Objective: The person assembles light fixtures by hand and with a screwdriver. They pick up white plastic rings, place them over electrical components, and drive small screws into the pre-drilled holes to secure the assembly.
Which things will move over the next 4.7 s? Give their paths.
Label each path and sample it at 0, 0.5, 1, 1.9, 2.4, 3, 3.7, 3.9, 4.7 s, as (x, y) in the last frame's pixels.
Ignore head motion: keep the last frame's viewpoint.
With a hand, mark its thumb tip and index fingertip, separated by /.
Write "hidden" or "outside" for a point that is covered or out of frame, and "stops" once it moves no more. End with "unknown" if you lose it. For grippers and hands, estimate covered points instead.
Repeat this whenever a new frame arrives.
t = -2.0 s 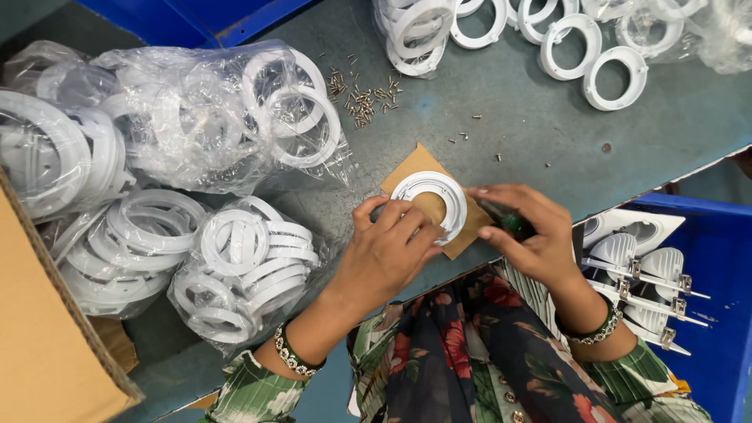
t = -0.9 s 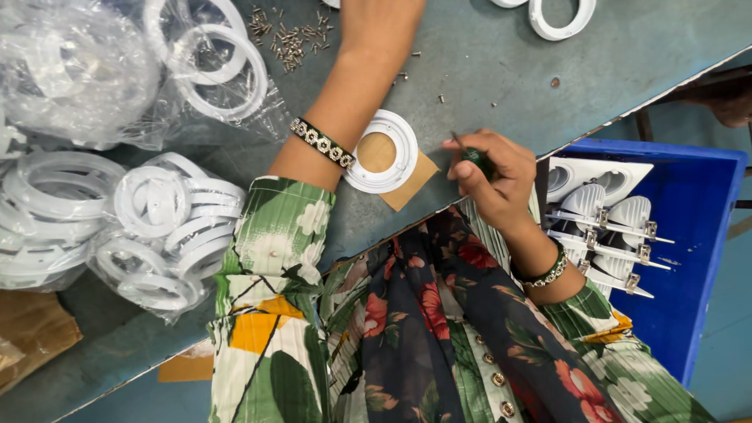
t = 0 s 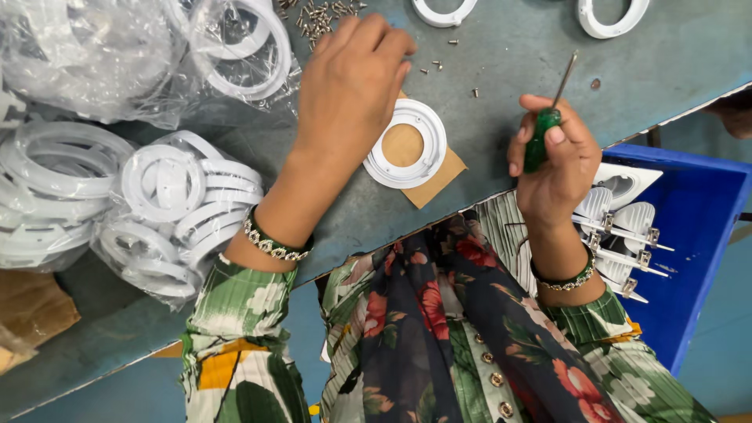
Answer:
green-handled screwdriver: (550, 115) (510, 118) (466, 149) (468, 151) (505, 202) (486, 212) stops
small metal screw: (423, 71) (417, 108) (411, 145) (416, 147) (470, 178) (455, 187) stops
left hand: (410, 74)/(408, 56) (430, 67)/(423, 53) (405, 148)/(414, 136) (410, 155)/(399, 120) (418, 198)/(414, 158) (422, 195)/(422, 164) stops
right hand: (556, 130)/(529, 103) (504, 137)/(508, 106) (468, 157)/(478, 141) (470, 155)/(484, 150) (504, 211)/(518, 194) (485, 221)/(500, 206) stops

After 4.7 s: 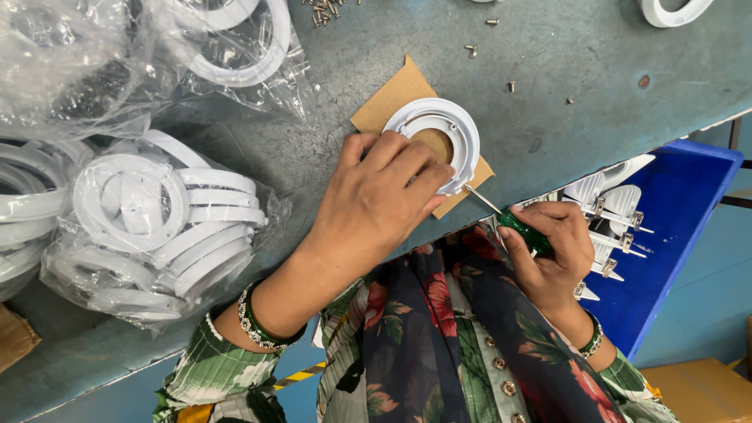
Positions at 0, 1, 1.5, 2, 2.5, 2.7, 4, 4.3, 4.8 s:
right hand: (499, 225)/(519, 211) (500, 225)/(518, 210) (492, 230)/(524, 213) (495, 224)/(524, 216) (496, 232)/(515, 222) (502, 225)/(500, 225) stops

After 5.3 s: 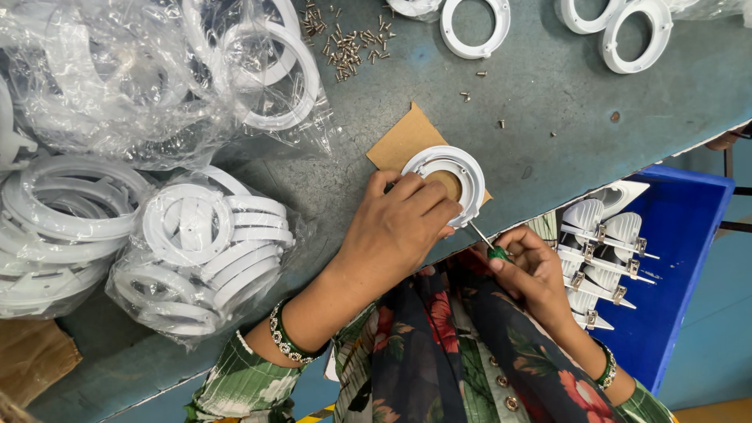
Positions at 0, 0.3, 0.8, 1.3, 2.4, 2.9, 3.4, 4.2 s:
green-handled screwdriver: (493, 250) (490, 248) (489, 253) (501, 251) (509, 255) (550, 234) (533, 232) (524, 229)
white two-ring fixture assembly: (442, 187) (448, 185) (428, 167) (439, 179) stops
small metal screw: (465, 96) (465, 96) (465, 96) (465, 96) hidden (473, 223) (473, 223) (466, 221)
left hand: (452, 236)/(458, 209) (444, 229)/(456, 207) (442, 194)/(447, 167) (438, 159)/(422, 140) (486, 122)/(486, 108) (462, 221)/(465, 196) (464, 225)/(465, 196) (466, 238)/(470, 197)
right hand: (500, 258)/(496, 248) (507, 247)/(483, 252) (501, 251)/(482, 255) (513, 251)/(495, 251) (520, 257)/(505, 253) (544, 241)/(568, 228) (530, 238)/(546, 225) (520, 232)/(537, 226)

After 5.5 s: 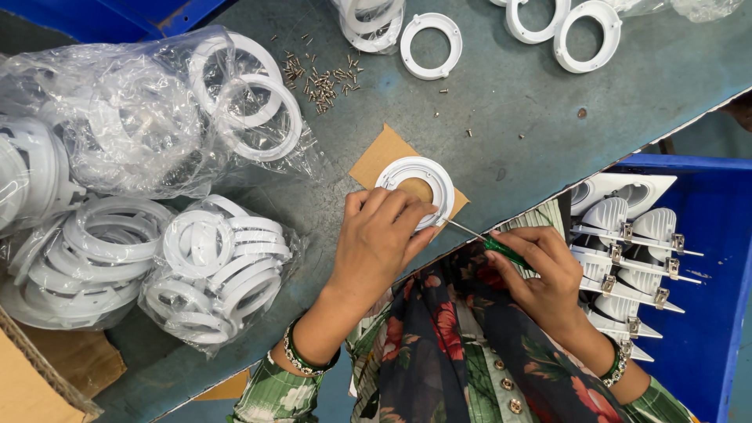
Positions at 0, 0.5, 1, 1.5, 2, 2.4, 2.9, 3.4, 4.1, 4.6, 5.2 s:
small metal screw: (447, 220) (447, 219) (448, 219) (450, 221) (454, 221) (456, 222) (457, 223) (458, 223) stops
right hand: (491, 253)/(498, 232) (491, 252)/(498, 232) (493, 248)/(496, 228) (491, 246)/(504, 234) (495, 246)/(506, 239) (488, 251)/(507, 241) (489, 249)/(508, 238) (494, 250)/(518, 242) (492, 260)/(503, 252) (503, 251)/(497, 257) (499, 253)/(498, 248)

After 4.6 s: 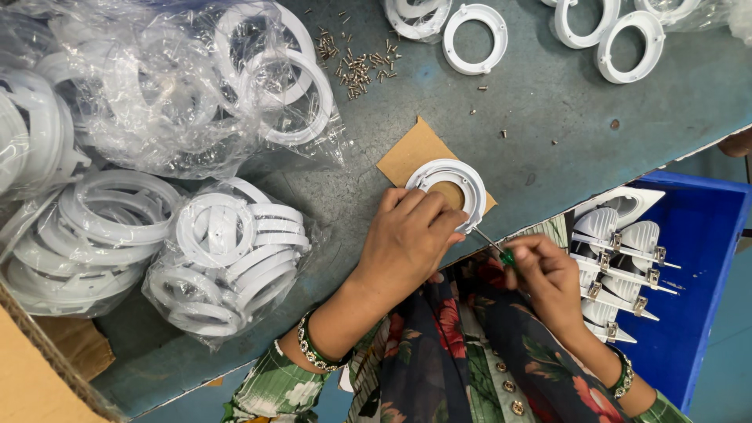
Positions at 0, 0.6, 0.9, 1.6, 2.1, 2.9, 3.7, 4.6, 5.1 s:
left hand: (460, 238)/(464, 214) (459, 237)/(464, 213) (460, 236)/(463, 213) (463, 239)/(467, 216) (464, 239)/(467, 215) (463, 237)/(466, 214) (462, 237)/(467, 215) (464, 246)/(476, 181) (459, 237)/(460, 215)
right hand: (513, 253)/(505, 258) (509, 255)/(505, 250) (512, 246)/(500, 263) (515, 249)/(494, 259) (518, 250)/(500, 254) (518, 242)/(495, 266) (520, 244)/(501, 271) (504, 269)/(496, 251) (500, 265)/(505, 249)

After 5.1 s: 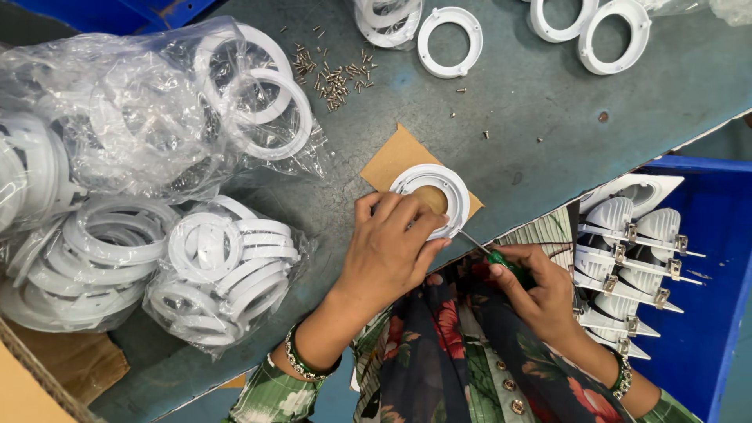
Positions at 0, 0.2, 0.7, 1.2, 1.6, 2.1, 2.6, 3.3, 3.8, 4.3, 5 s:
green-handled screwdriver: (492, 256) (491, 255) (489, 252) (490, 251) (492, 252) (490, 263) (496, 260) (491, 258) (488, 264) stops
left hand: (446, 243)/(444, 221) (444, 244)/(442, 221) (444, 243)/(441, 223) (443, 245)/(441, 223) (444, 247)/(444, 223) (447, 251)/(443, 229) (447, 250)/(444, 228) (445, 250)/(442, 230) (443, 251)/(442, 232) (445, 251)/(444, 233) (454, 231)/(447, 197)
right hand: (496, 268)/(501, 251) (495, 266)/(500, 250) (492, 264)/(497, 249) (489, 263)/(499, 247) (490, 260)/(503, 246) (505, 252)/(489, 277) (497, 265)/(504, 252) (490, 271)/(492, 256) (503, 256)/(491, 279) (493, 258)/(486, 282) (497, 278)/(474, 270)

